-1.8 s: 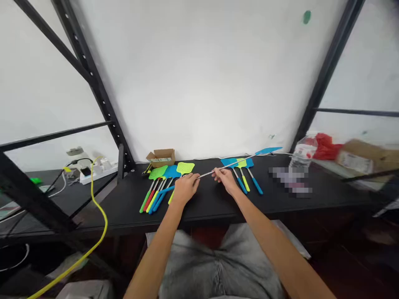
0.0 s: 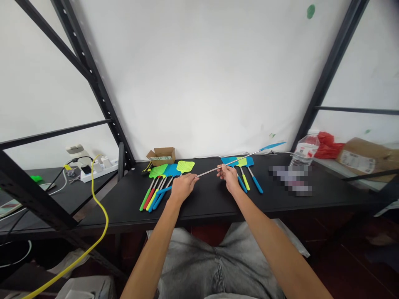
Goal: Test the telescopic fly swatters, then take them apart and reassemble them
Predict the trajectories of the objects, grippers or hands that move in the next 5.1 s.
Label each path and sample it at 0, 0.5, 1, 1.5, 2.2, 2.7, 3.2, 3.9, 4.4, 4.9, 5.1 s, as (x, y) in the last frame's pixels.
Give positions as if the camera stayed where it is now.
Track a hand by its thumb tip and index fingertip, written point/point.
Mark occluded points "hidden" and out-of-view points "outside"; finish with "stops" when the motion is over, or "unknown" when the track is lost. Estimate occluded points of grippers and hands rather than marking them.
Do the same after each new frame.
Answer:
blue telescopic fly swatter: (222, 167) (224, 167) (225, 166) (223, 166) (212, 166) (202, 170) (180, 172) (175, 174) (176, 174) stops
left hand: (198, 178)/(198, 177) (200, 178)/(200, 174) (197, 179)/(196, 176) (186, 172)/(185, 172) (199, 177)/(201, 175) (191, 168)/(196, 176) (178, 168)/(182, 174) (187, 169)/(187, 179) (185, 169)/(185, 178) (174, 167)/(178, 178) (175, 168)/(179, 177)
right hand: (223, 163)/(218, 167) (216, 167)/(212, 171) (222, 163)/(218, 168) (227, 161)/(222, 165) (221, 163)/(218, 165) (214, 168)/(210, 168) (219, 164)/(214, 166) (216, 167)/(212, 171) (216, 166)/(213, 169) (223, 162)/(219, 165) (224, 161)/(219, 165)

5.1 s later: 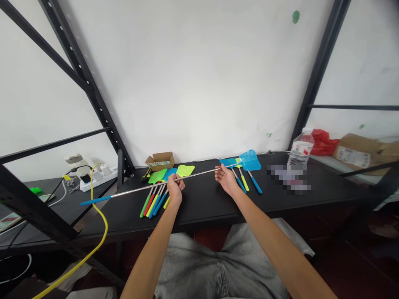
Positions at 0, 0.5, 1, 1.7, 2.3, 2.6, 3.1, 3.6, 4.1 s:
blue telescopic fly swatter: (177, 179) (184, 178) (194, 176) (188, 178) (188, 179) (188, 180) (184, 177) (185, 179) (178, 185)
left hand: (174, 172)/(178, 182) (178, 171)/(182, 181) (184, 172)/(187, 184) (176, 174)/(178, 186) (187, 176)/(186, 187) (190, 176)/(188, 187) (181, 174)/(180, 184) (185, 175)/(185, 186) (188, 175)/(188, 187)
right hand: (222, 163)/(217, 168) (220, 164)/(216, 169) (216, 167)/(212, 171) (230, 162)/(225, 167) (212, 168)/(207, 172) (211, 170)/(206, 173) (242, 161)/(235, 170) (231, 161)/(225, 163) (217, 165)/(212, 165)

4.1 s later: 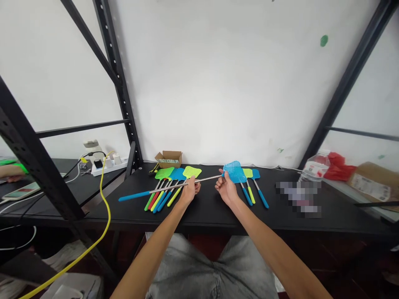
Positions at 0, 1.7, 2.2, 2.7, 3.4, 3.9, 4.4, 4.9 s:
blue telescopic fly swatter: (186, 184) (209, 181) (211, 181) (209, 182) (209, 180) (223, 173) (233, 180) (234, 182)
right hand: (226, 171)/(221, 171) (231, 167)/(226, 172) (230, 166)/(225, 171) (224, 165)/(219, 171) (210, 171)/(205, 178) (215, 172)/(219, 176) (227, 177)/(236, 179) (232, 181)/(235, 184)

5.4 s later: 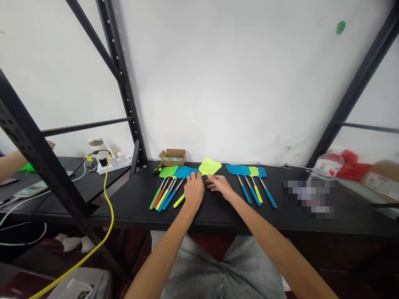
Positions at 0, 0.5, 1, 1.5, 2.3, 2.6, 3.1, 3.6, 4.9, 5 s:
yellow-green telescopic fly swatter: (197, 180) (202, 178) (204, 178) (215, 177) (214, 173) (217, 174) (221, 176) (217, 171) (224, 169) (227, 169)
left hand: (200, 179)/(200, 174) (205, 179)/(202, 178) (207, 179)/(203, 179) (211, 182)/(208, 183) (211, 179)/(208, 179) (212, 180)/(209, 180) (211, 183)/(209, 184) (207, 180)/(206, 180) stops
right hand: (208, 174)/(207, 178) (205, 175)/(207, 171) (209, 171)/(212, 169) (229, 164)/(231, 166) (213, 170)/(210, 174) (219, 167)/(215, 172) (233, 165)/(229, 169) (212, 172)/(210, 179) (220, 168)/(216, 174) (223, 166)/(219, 172)

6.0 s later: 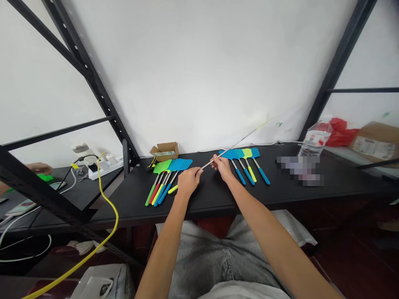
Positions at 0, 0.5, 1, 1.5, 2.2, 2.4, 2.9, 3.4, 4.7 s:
yellow-green telescopic fly swatter: (223, 154) (222, 155) (217, 157) (208, 161) (189, 162) (183, 164) (175, 168) stops
left hand: (202, 171)/(201, 169) (198, 170)/(197, 169) (195, 168)/(197, 165) (192, 163)/(199, 170) (174, 162)/(179, 169) (179, 161)/(184, 169) (182, 162)/(187, 171) stops
right hand: (214, 154)/(211, 161) (220, 151)/(215, 158) (221, 151)/(218, 156) (206, 160)/(202, 161) (224, 150)/(219, 154) (219, 152)/(215, 155) (208, 159)/(204, 162) (209, 160)/(205, 161) (215, 154)/(211, 158)

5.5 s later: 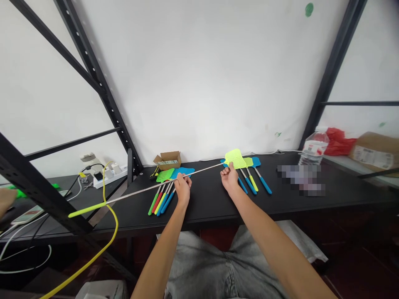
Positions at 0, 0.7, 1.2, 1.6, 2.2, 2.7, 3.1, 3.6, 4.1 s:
yellow-green telescopic fly swatter: (166, 183) (169, 194) (195, 177) (194, 177) (191, 178) (189, 181) (215, 169) (214, 170) (212, 172)
left hand: (184, 172)/(186, 184) (197, 172)/(199, 185) (187, 171)/(192, 183) (187, 172)/(189, 185) (190, 172)/(191, 184) (193, 171)/(198, 184) (188, 171)/(191, 182) (183, 172)/(185, 182) (182, 174)/(182, 182)
right hand: (235, 159)/(230, 169) (212, 165)/(209, 169) (235, 161)/(229, 165) (230, 160)/(224, 165) (214, 164)/(210, 167) (203, 172)/(199, 177) (230, 159)/(225, 164) (244, 161)/(233, 164) (242, 160)/(236, 169)

